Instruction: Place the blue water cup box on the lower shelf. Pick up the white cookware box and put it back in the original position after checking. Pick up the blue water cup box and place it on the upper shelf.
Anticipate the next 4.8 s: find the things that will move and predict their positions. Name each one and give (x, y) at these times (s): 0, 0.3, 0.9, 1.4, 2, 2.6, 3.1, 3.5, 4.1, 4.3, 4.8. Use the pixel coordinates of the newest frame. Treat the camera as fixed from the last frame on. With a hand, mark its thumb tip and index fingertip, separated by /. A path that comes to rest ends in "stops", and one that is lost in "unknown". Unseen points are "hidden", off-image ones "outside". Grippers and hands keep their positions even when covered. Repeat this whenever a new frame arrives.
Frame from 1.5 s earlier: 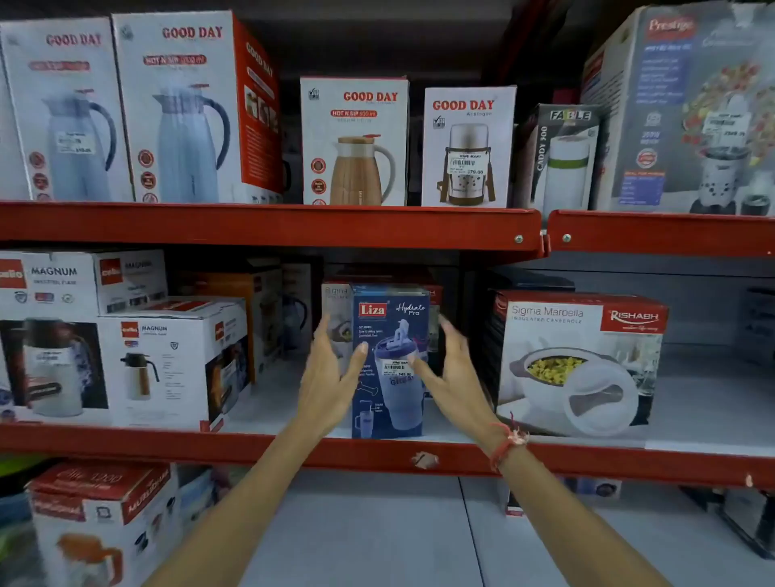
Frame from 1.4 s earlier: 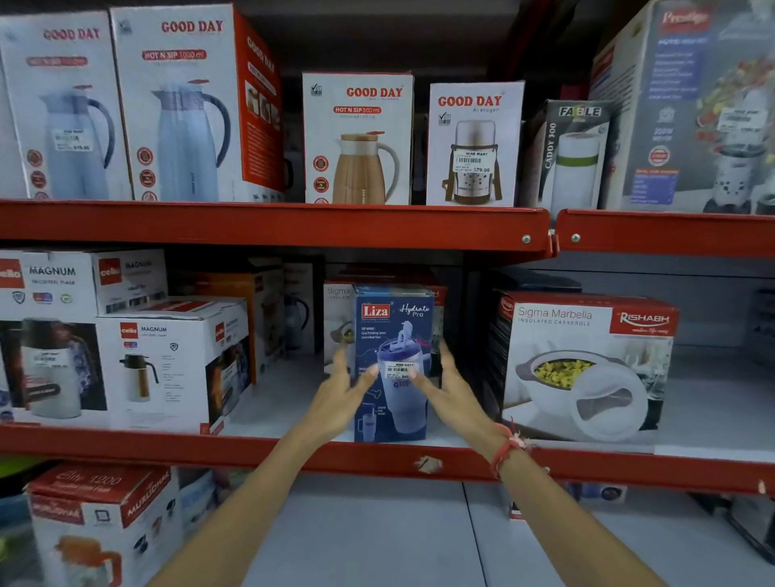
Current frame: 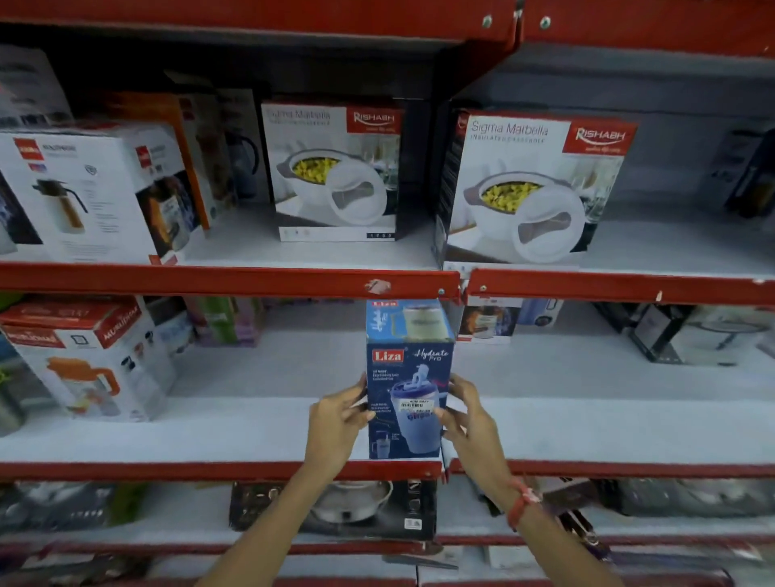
white and red Rishabh casserole box: (533, 190) (533, 190) (533, 190) (530, 192) (490, 171) (446, 214) (368, 175) (331, 181) (327, 189) stops
left hand: (370, 416)/(366, 379) (377, 415)/(369, 389) (383, 322)/(381, 303) (476, 210)/(449, 186) (408, 201)/(401, 165) (305, 273)/(297, 212) (283, 212)/(266, 166) (268, 203)/(259, 173) (263, 235)/(238, 205) (323, 308)/(317, 290) (386, 385)/(370, 365)
right hand: (439, 409)/(441, 375) (435, 414)/(434, 396) (491, 304)/(486, 283) (594, 184)/(589, 187) (581, 183)/(591, 145) (588, 255)/(601, 180) (450, 202)/(472, 158) (388, 196)/(407, 166) (407, 238)/(421, 216) (431, 326)/(438, 310) (424, 398)/(431, 373)

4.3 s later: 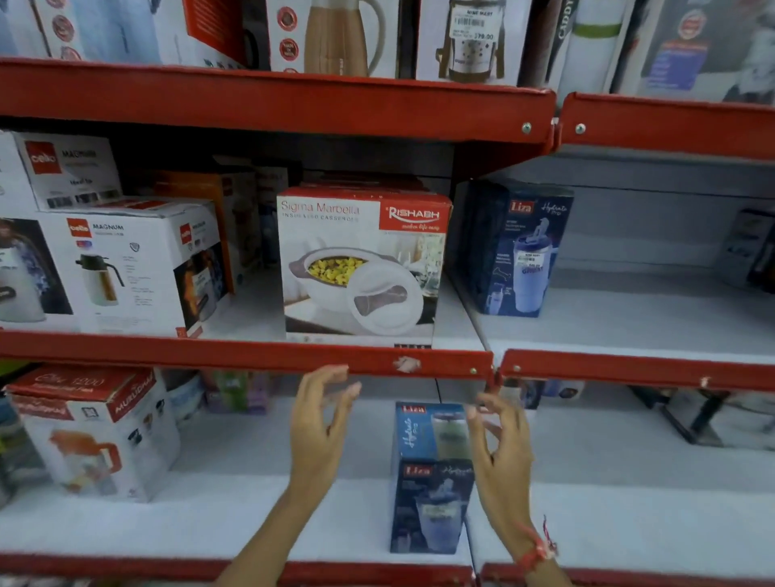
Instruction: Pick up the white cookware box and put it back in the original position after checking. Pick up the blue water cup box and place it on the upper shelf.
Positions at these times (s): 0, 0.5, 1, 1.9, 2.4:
blue Liza water cup box: (432, 479) (434, 479) (498, 414) (574, 278) (556, 269)
left hand: (355, 393)/(348, 372) (420, 482)/(398, 453) (450, 444)/(430, 373) (539, 264)/(527, 239) (530, 256)/(524, 253)
right hand: (468, 414)/(474, 396) (457, 494)/(463, 463) (561, 436)/(553, 373) (623, 273)/(624, 242) (595, 266)/(592, 251)

